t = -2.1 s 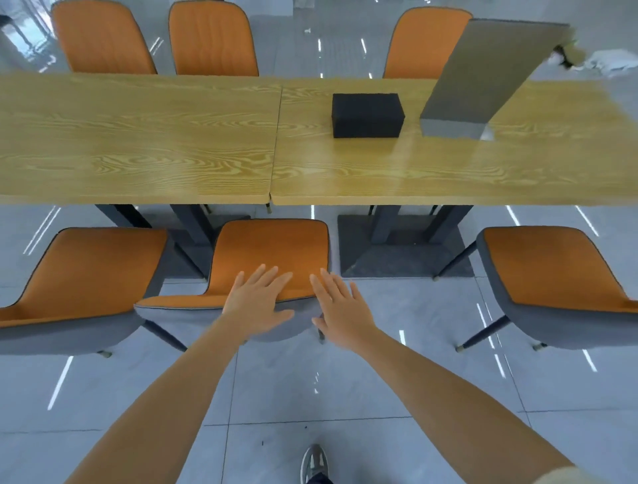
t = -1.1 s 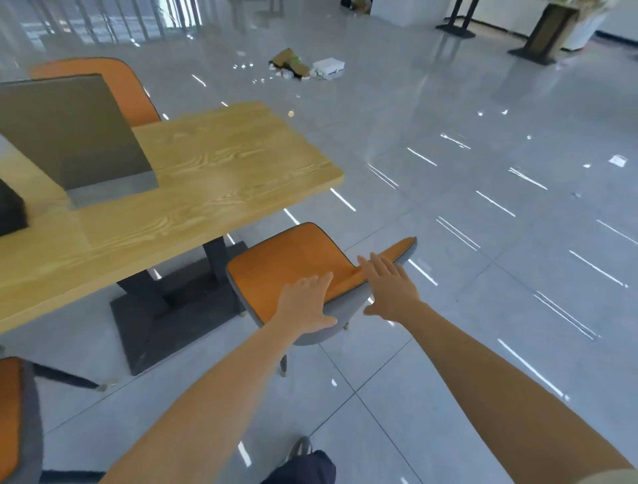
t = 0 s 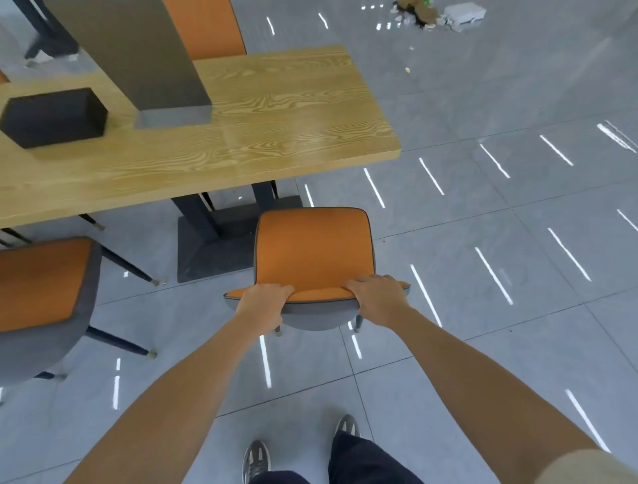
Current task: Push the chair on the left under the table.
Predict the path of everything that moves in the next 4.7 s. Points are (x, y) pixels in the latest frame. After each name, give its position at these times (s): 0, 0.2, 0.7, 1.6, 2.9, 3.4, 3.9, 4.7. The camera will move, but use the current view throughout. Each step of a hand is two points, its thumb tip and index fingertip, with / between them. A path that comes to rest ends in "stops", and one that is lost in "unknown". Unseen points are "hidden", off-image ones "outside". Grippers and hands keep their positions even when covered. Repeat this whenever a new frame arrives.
orange and gray chair: (315, 265) (298, 275) (211, 284) (187, 295) stops
left hand: (275, 304)/(285, 294) (244, 322)/(256, 310) (126, 341)/(148, 326) (254, 277)/(246, 245) (427, 50)/(410, 33) (391, 6)/outside outside outside
right hand: (358, 300)/(344, 287) (328, 315)/(314, 303) (218, 320)/(203, 306) (305, 276)/(317, 228) (459, 39)/(459, 15) outside outside outside

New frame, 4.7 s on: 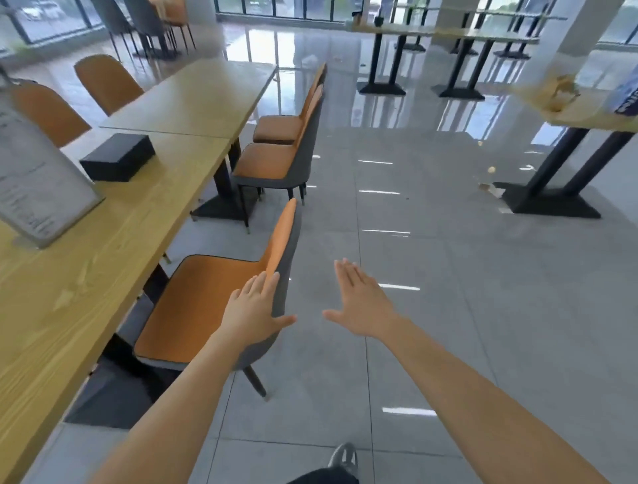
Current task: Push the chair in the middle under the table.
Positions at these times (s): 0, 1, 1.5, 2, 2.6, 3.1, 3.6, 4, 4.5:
orange and gray chair: (282, 158) (282, 158) (282, 158) (286, 140) (285, 150) (284, 168) (271, 184) (271, 183) (239, 245)
left hand: (299, 311)/(277, 266) (355, 129)/(334, 114) (335, 97)/(318, 88) (320, 107)/(311, 103) (315, 113)/(312, 114) (318, 128)/(315, 129) (310, 140)/(303, 140) (315, 133)/(297, 129) (326, 91)/(310, 82)
right hand: (323, 306)/(337, 255) (365, 126)/(361, 106) (341, 94)/(335, 78) (327, 96)/(314, 87) (322, 101)/(315, 104) (323, 114)/(316, 118) (311, 123)/(305, 128) (314, 125)/(298, 119) (326, 85)/(314, 72)

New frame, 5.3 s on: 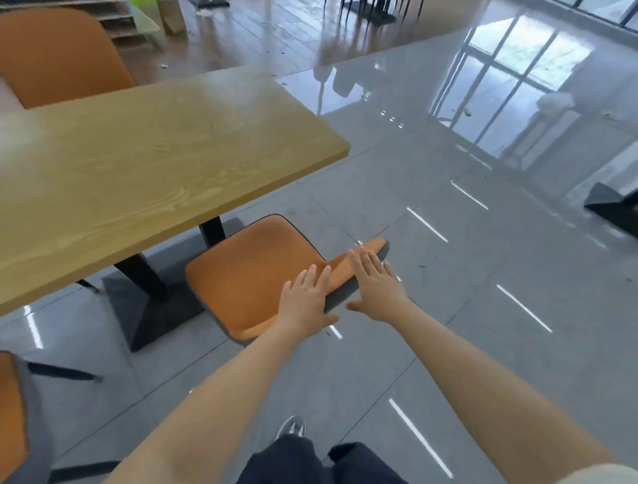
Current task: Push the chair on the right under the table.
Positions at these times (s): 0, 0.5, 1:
orange and gray chair: (277, 277) (276, 279) (267, 301)
left hand: (340, 312)/(329, 263) (308, 307)/(309, 297) (282, 353)/(286, 345)
right hand: (342, 299)/(350, 246) (360, 279)/(339, 261) (346, 307)/(321, 307)

